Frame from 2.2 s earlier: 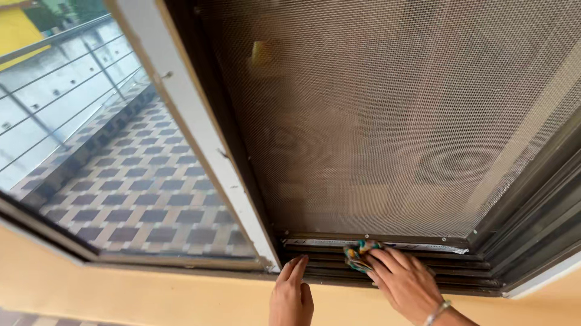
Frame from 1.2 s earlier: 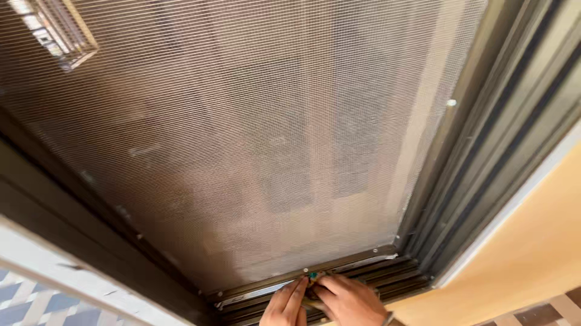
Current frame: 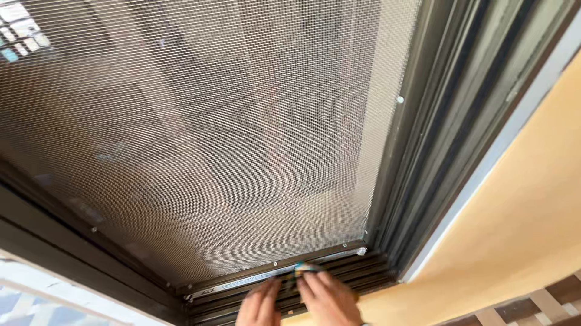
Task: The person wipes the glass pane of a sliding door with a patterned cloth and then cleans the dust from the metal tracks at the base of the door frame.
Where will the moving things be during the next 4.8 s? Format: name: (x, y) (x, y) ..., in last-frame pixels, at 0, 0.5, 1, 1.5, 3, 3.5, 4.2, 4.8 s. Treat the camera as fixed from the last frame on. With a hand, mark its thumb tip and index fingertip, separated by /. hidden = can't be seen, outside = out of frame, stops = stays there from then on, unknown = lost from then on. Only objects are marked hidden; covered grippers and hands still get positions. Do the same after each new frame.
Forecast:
multicolored patterned cloth: (305, 273) (281, 301) (324, 292) (270, 311) (286, 306) (254, 313) (282, 313) (301, 299)
left hand: (270, 302)/(275, 280) (238, 319)/(236, 304) (238, 325)/(233, 307) outside/(230, 305) outside outside outside outside/(216, 318)
right hand: (307, 296)/(302, 277) (297, 313)/(286, 294) (336, 307)/(328, 290) outside/(272, 321) outside/(282, 315) outside/(256, 323) outside/(280, 322) (318, 322)/(308, 303)

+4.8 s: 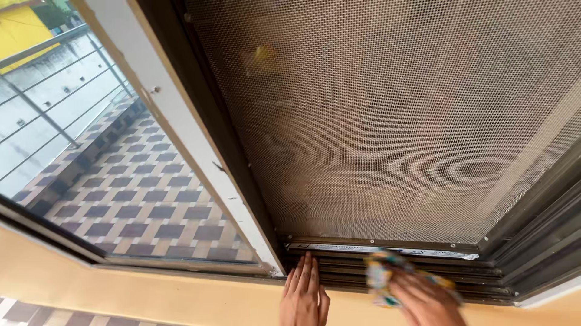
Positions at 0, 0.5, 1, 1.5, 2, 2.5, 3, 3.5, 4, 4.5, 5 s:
multicolored patterned cloth: (389, 273) (343, 272) (339, 265) (391, 268) (385, 273) (341, 268) (335, 264) (381, 271) (394, 273) (351, 261) (385, 268)
left hand: (322, 287)/(311, 257) (325, 292)/(313, 254) (323, 293)/(312, 253) (324, 291)/(316, 249) (321, 295)/(316, 258) (320, 293)/(312, 258) (319, 288)/(311, 258) (328, 290)/(323, 257) (334, 297)/(322, 257) (341, 309)/(326, 252) (341, 309)/(325, 251)
right hand: (402, 300)/(395, 279) (355, 300)/(343, 281) (343, 297)/(335, 277) (379, 306)/(385, 274) (394, 296)/(387, 274) (347, 294)/(343, 274) (331, 293)/(332, 270) (377, 298)/(375, 268) (396, 298)/(392, 278) (352, 292)/(344, 271) (378, 290)/(375, 269)

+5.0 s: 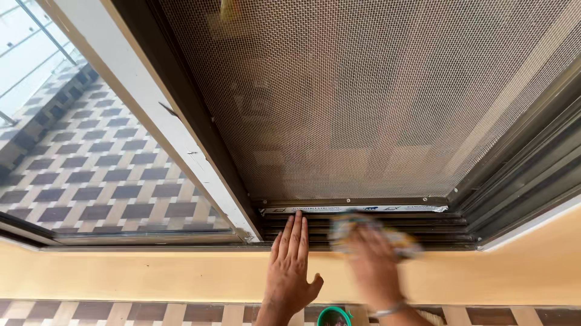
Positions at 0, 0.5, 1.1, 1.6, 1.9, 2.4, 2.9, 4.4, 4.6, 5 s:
multicolored patterned cloth: (361, 230) (417, 231) (416, 231) (345, 234) (385, 232) (299, 235) (287, 240) (315, 241) (282, 244) (360, 238)
left hand: (319, 272)/(301, 217) (316, 274)/(298, 219) (318, 275)/(296, 220) (318, 275)/(296, 219) (313, 278)/(298, 222) (281, 240)/(276, 208) (261, 229)/(270, 211) (255, 237)/(250, 237) stops
right hand: (355, 252)/(352, 231) (413, 254)/(415, 230) (427, 257)/(422, 235) (359, 250)/(348, 238) (388, 266)/(383, 237) (297, 264)/(287, 251) (283, 265)/(280, 252) (331, 271)/(318, 253) (287, 262)/(281, 245) (379, 261)/(366, 241)

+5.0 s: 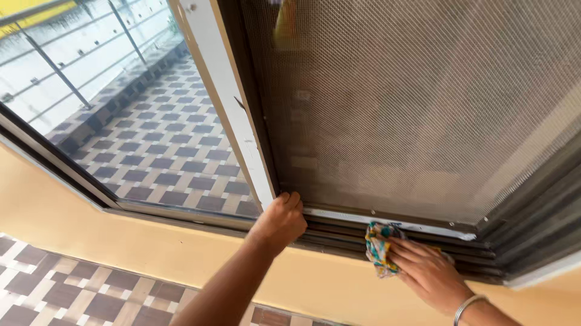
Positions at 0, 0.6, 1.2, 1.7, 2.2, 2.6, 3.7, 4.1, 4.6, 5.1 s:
multicolored patterned cloth: (385, 246) (362, 248) (326, 235) (370, 242) (391, 248) (314, 236) (382, 252) (321, 241) (307, 243) (307, 245)
right hand: (401, 272)/(390, 250) (376, 271)/(372, 260) (338, 258)/(331, 242) (375, 269)/(372, 248) (397, 266)/(387, 251) (322, 259)/(315, 235) (391, 281)/(387, 262) (335, 262)/(323, 243) (315, 263)/(306, 245) (314, 265)/(302, 248)

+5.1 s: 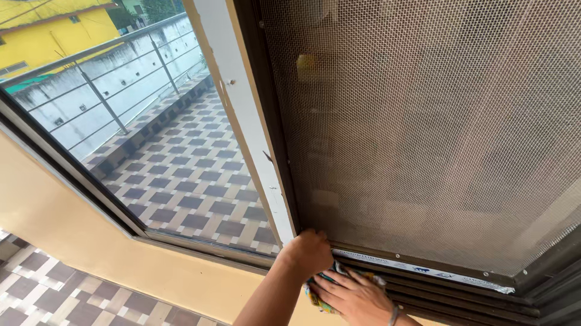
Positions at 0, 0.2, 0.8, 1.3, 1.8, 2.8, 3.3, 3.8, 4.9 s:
multicolored patterned cloth: (327, 286) (359, 290) (375, 286) (331, 281) (350, 283) (363, 285) (357, 281) (450, 306) (331, 280)
right hand: (334, 309)/(321, 289) (373, 321)/(360, 303) (388, 314)/(373, 289) (343, 305)/(331, 281) (364, 312)/(355, 285) (375, 312)/(367, 286) (363, 302)/(356, 279) outside/(458, 307) (330, 298)/(327, 275)

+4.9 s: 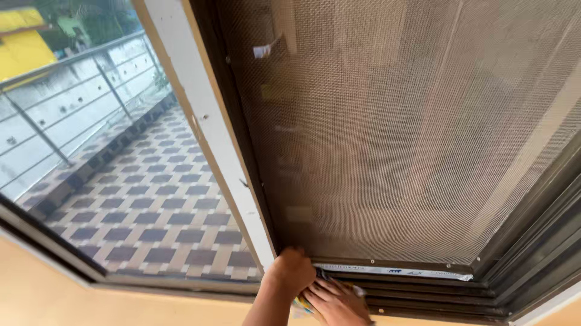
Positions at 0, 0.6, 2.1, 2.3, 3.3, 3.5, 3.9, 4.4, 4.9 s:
multicolored patterned cloth: (315, 290) (310, 295) (321, 291) (309, 301) (409, 302) (335, 295) (350, 303) (308, 302) (331, 297)
right hand: (316, 308)/(311, 286) (321, 303)/(309, 285) (330, 316)/(321, 293) (316, 317)/(303, 298) outside/(414, 301) (356, 320)/(343, 300) outside/(356, 310) (319, 320)/(306, 300) (353, 325)/(337, 307)

